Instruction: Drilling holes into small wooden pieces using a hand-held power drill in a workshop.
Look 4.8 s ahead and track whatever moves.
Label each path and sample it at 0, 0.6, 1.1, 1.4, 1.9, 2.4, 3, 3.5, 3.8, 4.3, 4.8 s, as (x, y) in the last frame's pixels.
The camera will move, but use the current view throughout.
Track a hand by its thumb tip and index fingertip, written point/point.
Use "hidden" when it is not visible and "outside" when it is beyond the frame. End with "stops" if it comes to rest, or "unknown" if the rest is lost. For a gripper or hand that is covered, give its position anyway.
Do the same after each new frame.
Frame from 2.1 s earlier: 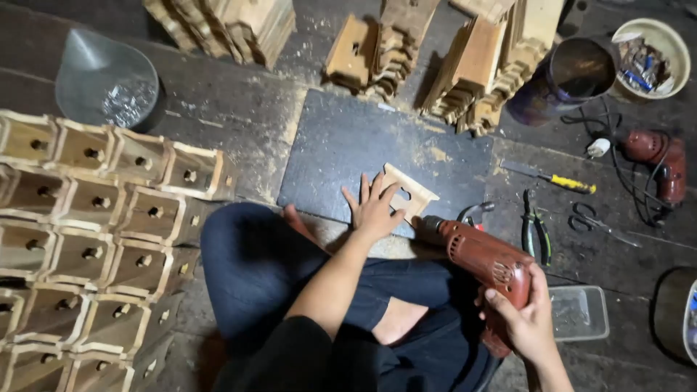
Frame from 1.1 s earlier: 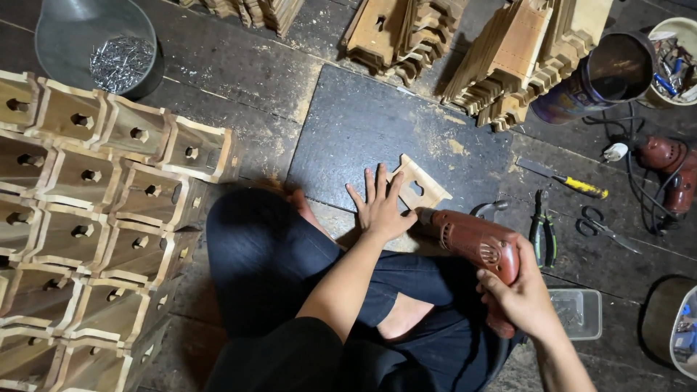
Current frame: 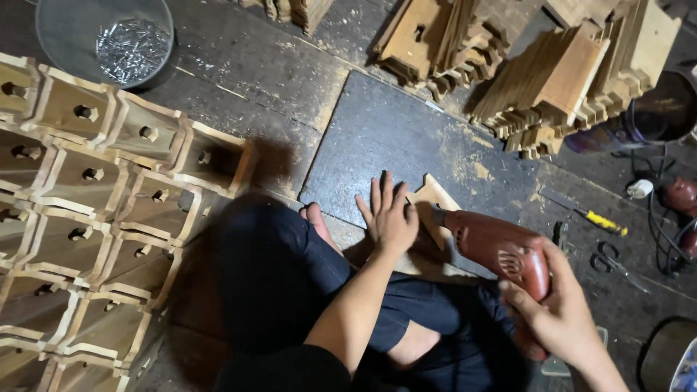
red corded power drill: (495, 248) (478, 232) (475, 226) (467, 225) (499, 247) (495, 254) (481, 251) (557, 292) (546, 294) (511, 284) (501, 281)
light wooden piece with cutout: (435, 205) (431, 200) (430, 199) (430, 196) (438, 207) (439, 209) (440, 208) (446, 218) (428, 213) (439, 217) (437, 214)
left hand: (412, 208)/(407, 185) (410, 212)/(411, 190) (420, 223)/(409, 186) (421, 224)/(408, 185) (426, 224)/(418, 189) (428, 226)/(416, 190) (437, 241)/(417, 190) (422, 225)/(446, 200) (418, 224)/(423, 195) (435, 242)/(430, 198) (433, 243)/(428, 197)
right hand: (507, 286)/(531, 241) (484, 262)/(502, 222) (480, 257)/(494, 220) (475, 256)/(488, 211) (505, 279)/(526, 236) (501, 285)/(521, 244) (489, 283)/(504, 237) (560, 328)/(592, 287) (548, 331)/(581, 291) (516, 319)/(543, 278) (506, 312)/(529, 271)

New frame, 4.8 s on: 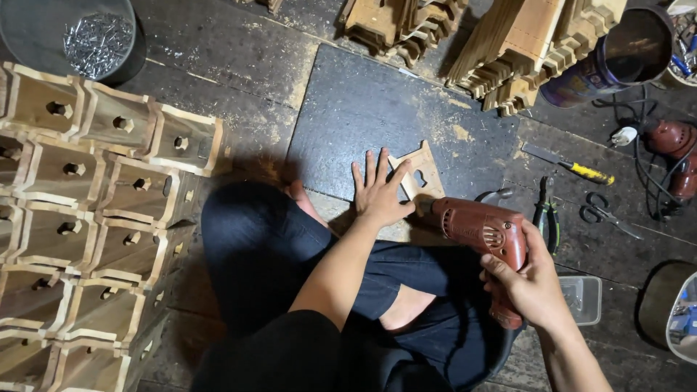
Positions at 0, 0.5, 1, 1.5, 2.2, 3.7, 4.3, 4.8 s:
red corded power drill: (480, 229) (466, 224) (470, 215) (457, 176) (443, 176) (460, 201) (487, 214) (551, 256)
light wooden piece with cutout: (418, 175) (417, 173) (411, 169) (407, 166) (405, 163) (412, 167) (414, 171) (417, 190)
left hand: (417, 204)/(408, 160) (413, 215)/(408, 159) (415, 216)/(407, 159) (393, 171)/(395, 152) (398, 182)/(392, 150) (400, 191)/(396, 152) (408, 197)/(394, 155) (406, 205)/(423, 171)
right hand: (486, 257)/(507, 216) (471, 255)/(486, 212) (478, 248)/(495, 200) (463, 202)/(481, 161) (446, 203)/(462, 156) (461, 228)/(479, 184) (495, 244)/(520, 197) (554, 290)/(537, 266)

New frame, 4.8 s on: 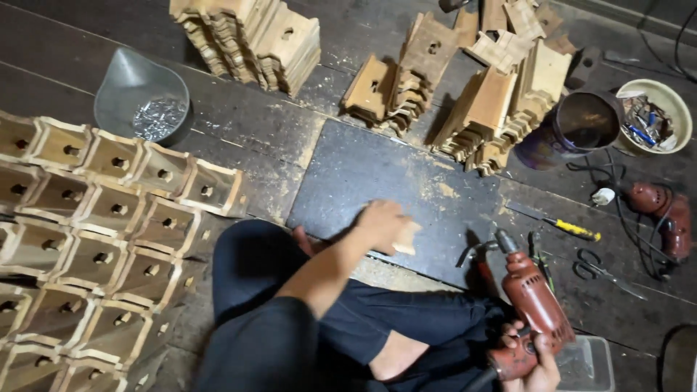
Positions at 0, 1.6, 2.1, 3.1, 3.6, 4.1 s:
red corded power drill: (534, 303) (512, 288) (517, 293) (499, 313) (465, 296) (457, 287)
light wooden piece with cutout: (401, 233) outside outside hidden hidden hidden
pale wooden piece with cutout: hidden (303, 45) (374, 169) (411, 236) stops
left hand: (396, 251)/(412, 221) (314, 70)/(295, 58) (364, 191)/(362, 169) (408, 259)/(392, 216) (407, 256)/(393, 216) (406, 267)/(392, 216)
right hand: (539, 337)/(523, 314) (513, 314)/(517, 294) (513, 322)/(519, 301) (498, 344)/(521, 310) (467, 325)/(491, 291) (458, 316)/(474, 279)

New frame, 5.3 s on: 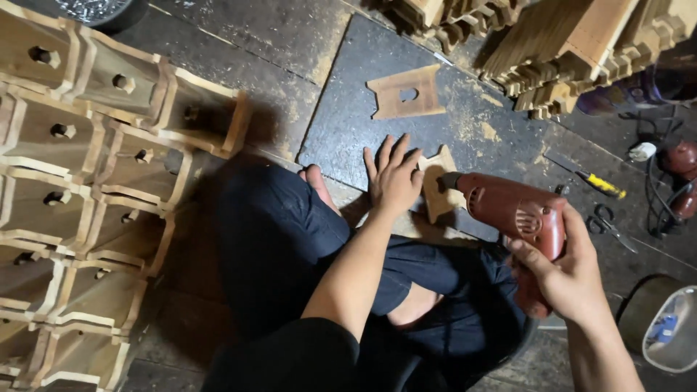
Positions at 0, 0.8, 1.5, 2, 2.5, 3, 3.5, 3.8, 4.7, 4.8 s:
red corded power drill: (512, 211) (487, 195) (497, 204) (500, 224) (489, 222) (524, 235) (566, 279) (552, 277) (513, 245) (510, 244)
pale wooden piece with cutout: (439, 181) (434, 180) (438, 182) (441, 181) (440, 179) (445, 183) (440, 166) (443, 175) stops
left hand: (421, 172)/(421, 152) (417, 176)/(420, 155) (424, 198)/(426, 149) (425, 193)/(426, 153) (421, 208)/(427, 154) (427, 204)/(430, 153) (440, 196)/(414, 166) (434, 196)/(434, 157) (442, 204)/(434, 160) (442, 206)/(435, 162)
right hand: (514, 242)/(537, 206) (491, 226)/(505, 190) (503, 235)/(527, 189) (504, 251)/(522, 214) (493, 253)/(512, 211) (529, 272)/(560, 226) (564, 315)/(598, 283) (549, 312)/(580, 275) (514, 275)/(537, 236) (512, 274)/(533, 236)

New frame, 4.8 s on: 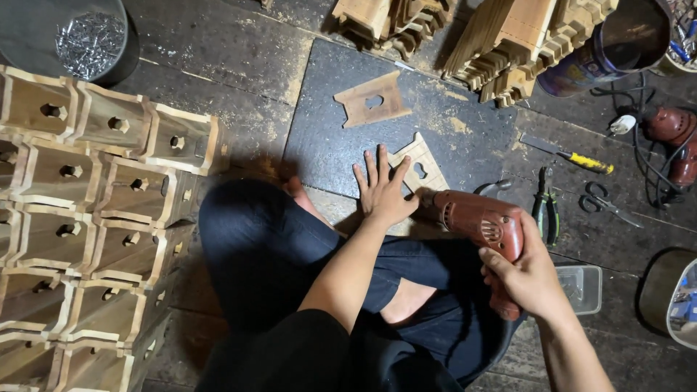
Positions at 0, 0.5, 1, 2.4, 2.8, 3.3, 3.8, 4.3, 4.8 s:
red corded power drill: (479, 221) (471, 213) (462, 175) (444, 171) (472, 198) (466, 197) (451, 192) (495, 207) (540, 250)
pale wooden piece with cutout: (418, 169) (417, 166) (412, 166) (412, 163) (416, 163) (416, 165) (415, 160) (414, 165) (410, 185)
left hand: (419, 197)/(407, 157) (419, 203)/(406, 156) (386, 162)/(383, 149) (408, 177)/(387, 145) (406, 181)/(396, 149) (406, 180)/(396, 148) (415, 195)/(395, 148) (407, 196)/(395, 146) (396, 183)/(428, 184)
right hand: (484, 249)/(500, 210) (467, 244)/(487, 197) (466, 204)/(484, 161) (453, 199)/(471, 151) (478, 226)/(496, 185) (469, 223)/(483, 186) (459, 220)/(473, 173) (504, 242)/(536, 197) (539, 275)/(559, 264)

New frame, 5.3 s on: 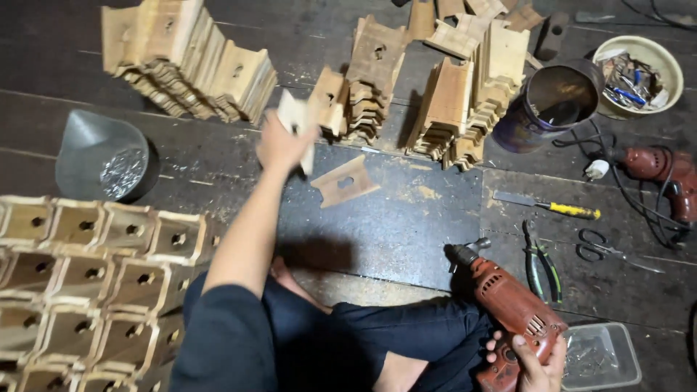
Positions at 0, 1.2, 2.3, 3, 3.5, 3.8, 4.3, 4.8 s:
red corded power drill: (516, 308) (513, 312) (455, 307) (447, 287) (427, 280) (459, 276) (433, 257) (405, 246)
brown wooden piece with cutout: (344, 182) (382, 235) (398, 244) (398, 246) (396, 244) (396, 243) (393, 244) (388, 243)
left hand: (318, 128)/(281, 117) (369, 251)/(364, 224) (396, 269)/(376, 230) (406, 279)/(377, 230) (398, 281)/(377, 229) (400, 271)/(378, 229) (370, 242)/(367, 226) (372, 242)/(370, 230)
right hand: (518, 336)/(537, 320) (511, 343)/(535, 327) (463, 342)/(487, 303) (456, 317)/(463, 270) (437, 308)/(441, 264) (473, 313)/(488, 260) (438, 285)/(454, 242) (411, 268)/(421, 230)

